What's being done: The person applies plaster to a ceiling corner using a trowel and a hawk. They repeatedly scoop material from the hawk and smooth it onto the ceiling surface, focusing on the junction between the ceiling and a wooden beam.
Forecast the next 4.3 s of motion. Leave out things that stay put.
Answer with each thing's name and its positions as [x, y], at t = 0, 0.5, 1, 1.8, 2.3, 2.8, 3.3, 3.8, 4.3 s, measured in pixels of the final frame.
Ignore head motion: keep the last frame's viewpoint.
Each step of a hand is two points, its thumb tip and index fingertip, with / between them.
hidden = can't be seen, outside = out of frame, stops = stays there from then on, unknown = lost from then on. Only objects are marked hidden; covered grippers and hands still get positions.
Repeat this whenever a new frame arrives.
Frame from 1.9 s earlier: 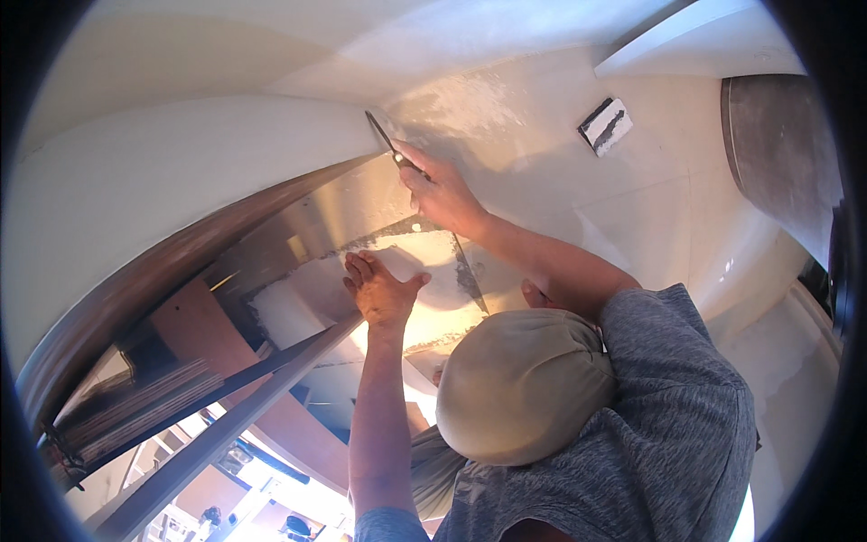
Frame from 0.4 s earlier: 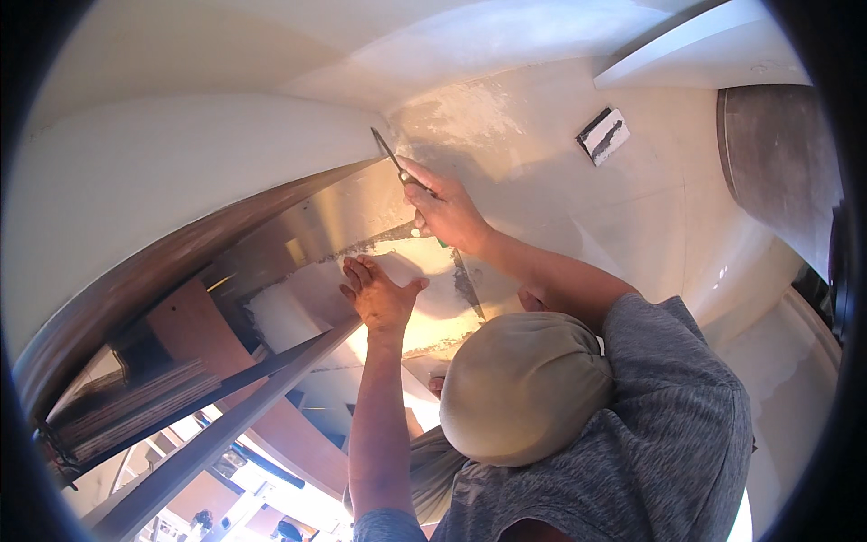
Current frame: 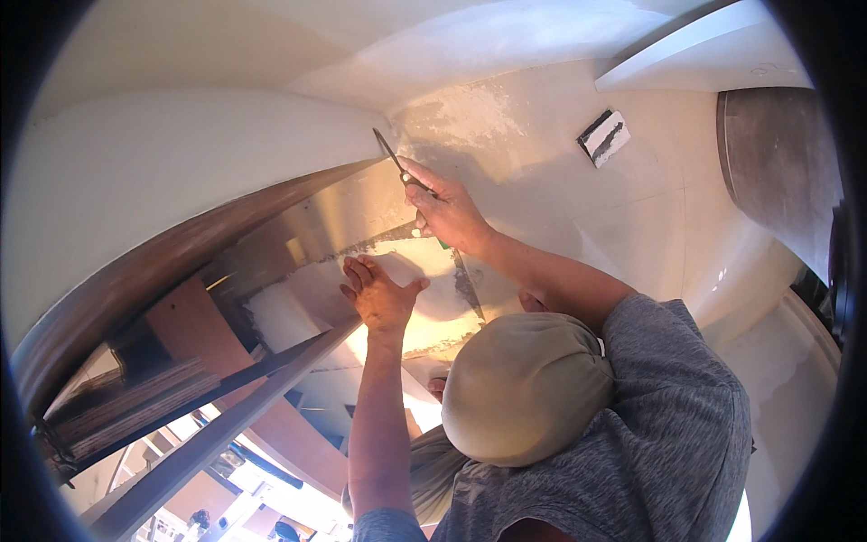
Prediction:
metal scraping tool with green-tipped handle: [410, 183] [404, 164] [413, 182] [563, 183] [524, 185] [438, 163] [426, 164] [410, 172] [409, 181]
right hand: [408, 192]/[402, 166] [398, 174]/[394, 143] [408, 188]/[399, 163] [559, 188]/[558, 161] [518, 192]/[514, 163] [434, 167]/[429, 145] [424, 168]/[417, 146] [409, 174]/[400, 153] [408, 185]/[400, 161]

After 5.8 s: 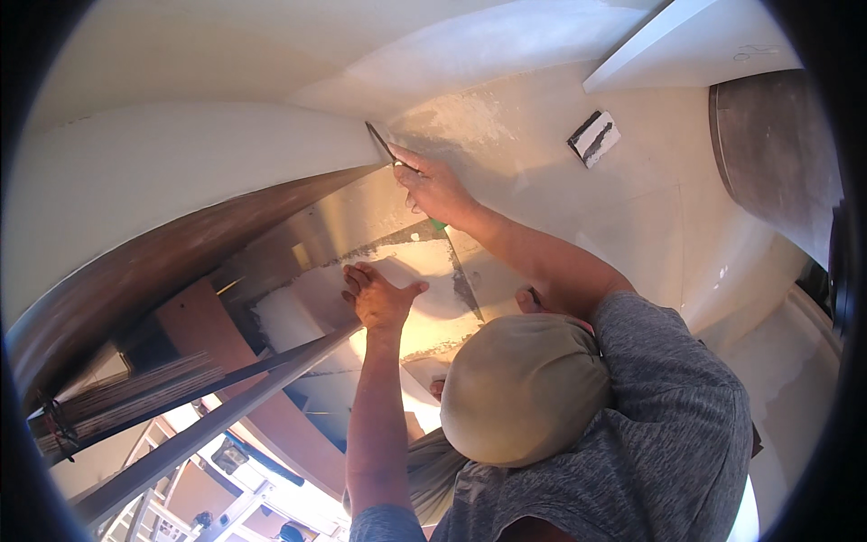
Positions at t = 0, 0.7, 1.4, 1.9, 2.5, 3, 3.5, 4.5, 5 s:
metal scraping tool with green-tipped handle: [404, 172] [401, 179] [405, 178] [403, 177] [401, 183] [417, 175] [527, 182] [409, 186] [402, 190]
right hand: [397, 172]/[391, 148] [394, 180]/[390, 156] [400, 174]/[394, 152] [396, 176]/[390, 152] [394, 181]/[390, 156] [406, 172]/[400, 152] [520, 176]/[515, 161] [400, 187]/[397, 161] [395, 189]/[390, 168]

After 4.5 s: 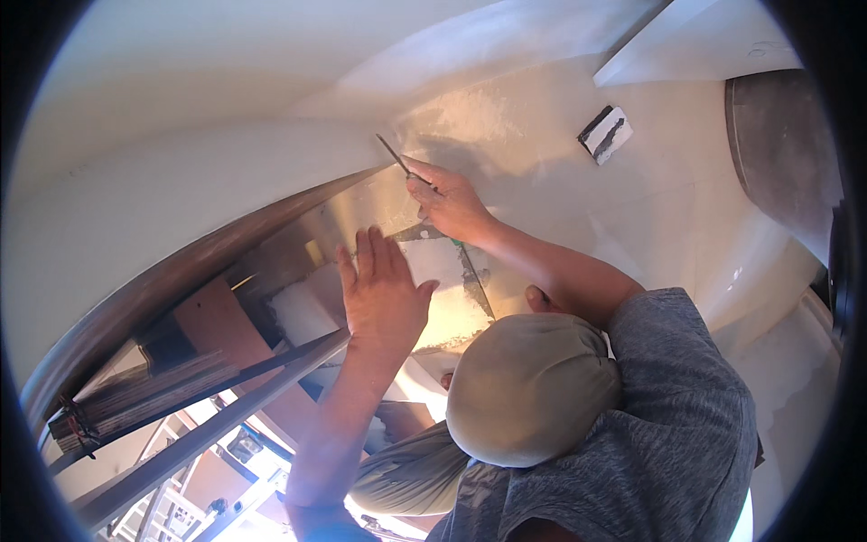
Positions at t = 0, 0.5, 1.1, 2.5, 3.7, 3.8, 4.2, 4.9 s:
metal scraping tool with green-tipped handle: [417, 183] [410, 187] [406, 177] [409, 190] [408, 190] [406, 189] [401, 173] [403, 179]
left hand: [431, 285]/[388, 236] [438, 282]/[371, 262] stops
right hand: [408, 185]/[405, 158] [402, 187]/[398, 165] [396, 178]/[396, 155] [397, 187]/[398, 162] [396, 186]/[395, 163] [394, 186]/[392, 163] [391, 171]/[390, 145] [391, 177]/[393, 152]

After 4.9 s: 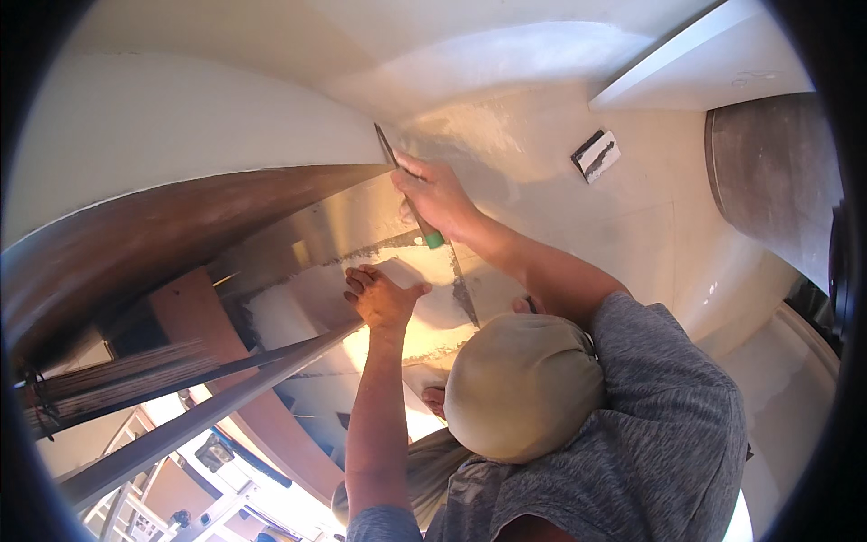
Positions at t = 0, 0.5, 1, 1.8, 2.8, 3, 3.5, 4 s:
metal scraping tool with green-tipped handle: [404, 183] [406, 188] [407, 193] [398, 189] [506, 231] [501, 229] [462, 212] [427, 187]
left hand: [426, 290]/[359, 268] [425, 289]/[357, 266] [426, 289]/[358, 267] [422, 290]/[355, 268] [389, 188]/[380, 153] [388, 190]/[382, 152] [377, 190]/[375, 151] [367, 180]/[370, 135]
right hand: [394, 178]/[396, 157] [397, 183]/[396, 160] [396, 185]/[394, 164] [389, 182]/[389, 161] [501, 218]/[492, 209] [495, 217]/[486, 203] [455, 203]/[447, 182] [424, 179]/[416, 160]

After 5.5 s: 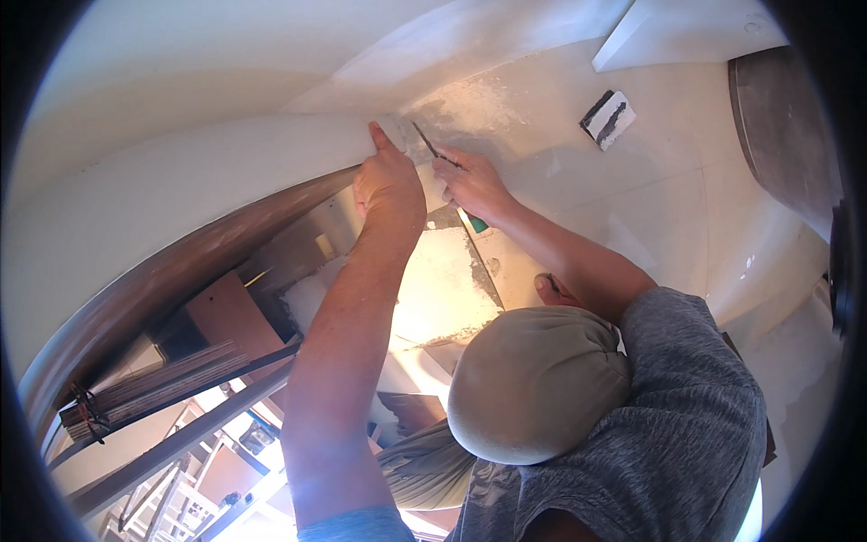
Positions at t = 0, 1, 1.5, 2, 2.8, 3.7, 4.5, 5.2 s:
metal scraping tool with green-tipped handle: [447, 172] [407, 171] [416, 180] [412, 176] [409, 181] [474, 220] stops
left hand: [393, 189]/[366, 130] [419, 271]/[361, 247] [440, 266]/[370, 247] [441, 265]/[373, 245] [439, 264]/[372, 244] [437, 262]/[371, 245] [448, 256]/[381, 241] [444, 256]/[378, 240]
right hand: [435, 164]/[431, 149] [398, 169]/[390, 145] [406, 175]/[403, 152] [402, 168]/[397, 147] [398, 172]/[396, 151] [442, 194]/[434, 160] [411, 154]/[392, 111] [622, 118]/[601, 77]

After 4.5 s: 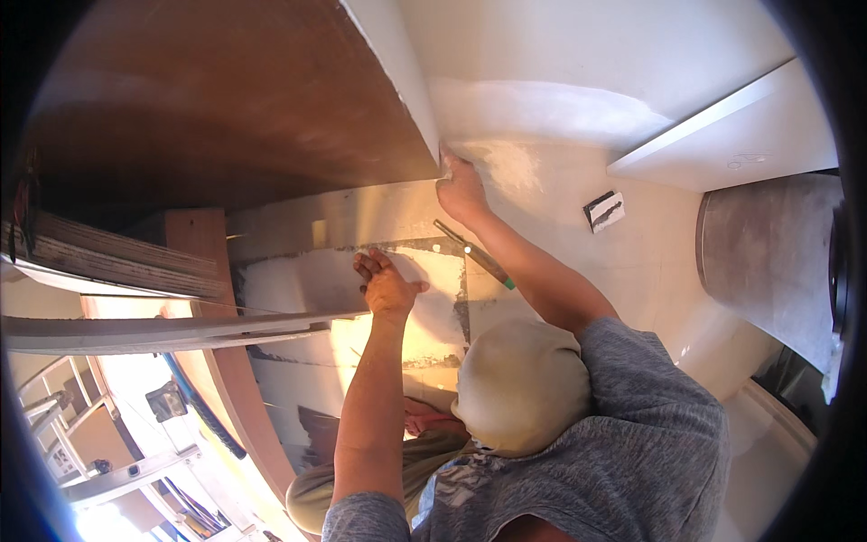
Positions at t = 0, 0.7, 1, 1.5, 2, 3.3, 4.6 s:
black and white sandpaper piece: [604, 211] [604, 211] [602, 210] [548, 222] [464, 214] [488, 246] [481, 245]
left hand: [425, 288]/[368, 252] [422, 286]/[366, 250] [423, 285]/[368, 248] [464, 257]/[408, 227] [444, 221]/[457, 232] [470, 241]/[479, 229] [453, 251]/[459, 242]
right hand: [444, 181]/[444, 140] [612, 215]/[609, 179] [604, 221]/[605, 194] [563, 232]/[561, 229] [517, 261]/[505, 235] [489, 245]/[487, 221] [511, 242]/[528, 208]

